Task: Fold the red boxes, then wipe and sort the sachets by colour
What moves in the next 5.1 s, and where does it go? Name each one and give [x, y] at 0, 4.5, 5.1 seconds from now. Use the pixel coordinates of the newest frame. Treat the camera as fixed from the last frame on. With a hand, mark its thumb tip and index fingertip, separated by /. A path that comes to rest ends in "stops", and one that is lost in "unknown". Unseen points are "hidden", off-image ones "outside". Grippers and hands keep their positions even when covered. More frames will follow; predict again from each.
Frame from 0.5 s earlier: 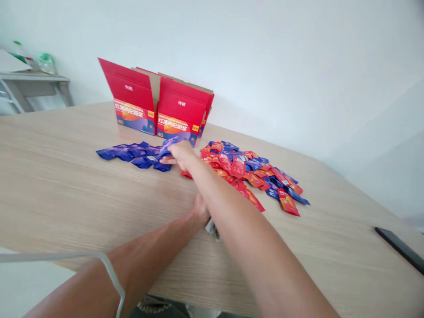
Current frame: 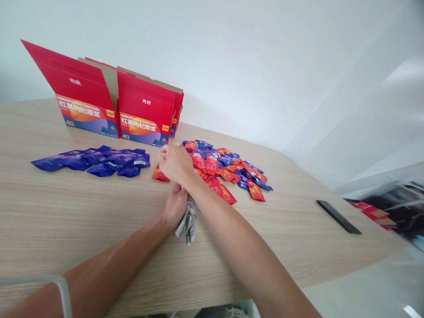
blue sachet: hidden [201, 171] [115, 161]
right hand: [163, 156]/[162, 158] [216, 172]/[214, 171] [115, 151]/[115, 150]

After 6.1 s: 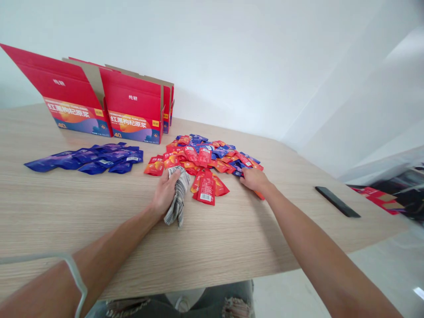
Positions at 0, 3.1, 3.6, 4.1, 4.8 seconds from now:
grey striped cloth: [178, 196] hidden hidden [155, 170] [174, 207]
blue sachet: [240, 174] [157, 196] [173, 168] [165, 190] [127, 149]
right hand: [241, 177]/[242, 175] [157, 204]/[148, 181] [180, 170]/[185, 158] [153, 199]/[160, 176] [129, 147]/[136, 155]

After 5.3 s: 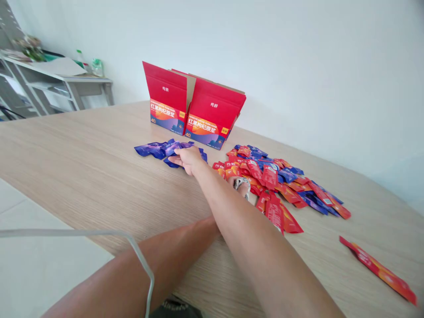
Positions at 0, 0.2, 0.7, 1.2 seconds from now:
grey striped cloth: [242, 199] [243, 188] [243, 210] [244, 210]
blue sachet: [178, 148] [170, 139] stops
right hand: [172, 149]/[174, 146] [178, 151]/[179, 147] [317, 193]/[313, 191] [304, 190]/[333, 196]

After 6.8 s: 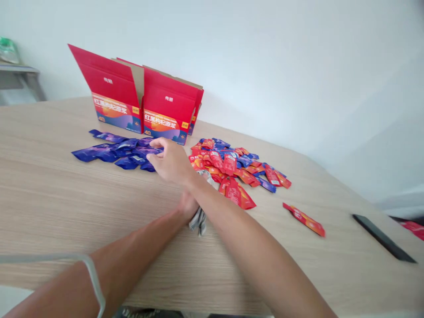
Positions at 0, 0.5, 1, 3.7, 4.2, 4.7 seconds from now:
grey striped cloth: [199, 216] [207, 201] [205, 199] [190, 180] [196, 200] [195, 216]
blue sachet: [266, 184] [268, 180] [282, 178] [198, 179] [223, 196] [198, 175]
left hand: [211, 176]/[205, 179] [216, 172]/[209, 179] [212, 170]/[207, 177] [193, 174]/[193, 176] [192, 164]/[195, 171] [190, 170]/[194, 175]
right hand: [148, 155]/[145, 148] [262, 180]/[266, 178] [287, 184]/[278, 185] [181, 185]/[192, 166] [218, 196]/[214, 174] [194, 185]/[193, 168]

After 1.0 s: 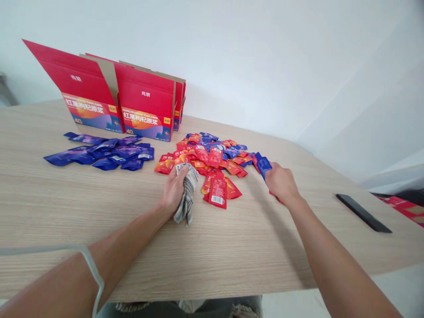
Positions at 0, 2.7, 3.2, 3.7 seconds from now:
grey striped cloth: [187, 193] [171, 175] [177, 195] [178, 210]
blue sachet: [263, 166] [174, 173] [194, 187] [174, 169]
left hand: [191, 164]/[188, 171] [174, 169]/[174, 172] [171, 160]/[175, 166] [170, 165]/[175, 170]
right hand: [270, 171]/[262, 173] [157, 181]/[173, 162] [193, 188]/[188, 166] [171, 180]/[172, 163]

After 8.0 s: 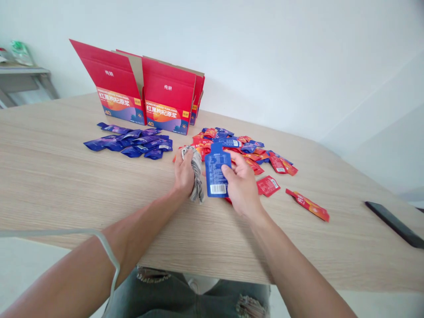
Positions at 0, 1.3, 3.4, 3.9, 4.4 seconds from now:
grey striped cloth: [196, 175] hidden hidden [201, 204] [208, 190]
blue sachet: hidden [186, 161] [154, 131] [141, 134] hidden

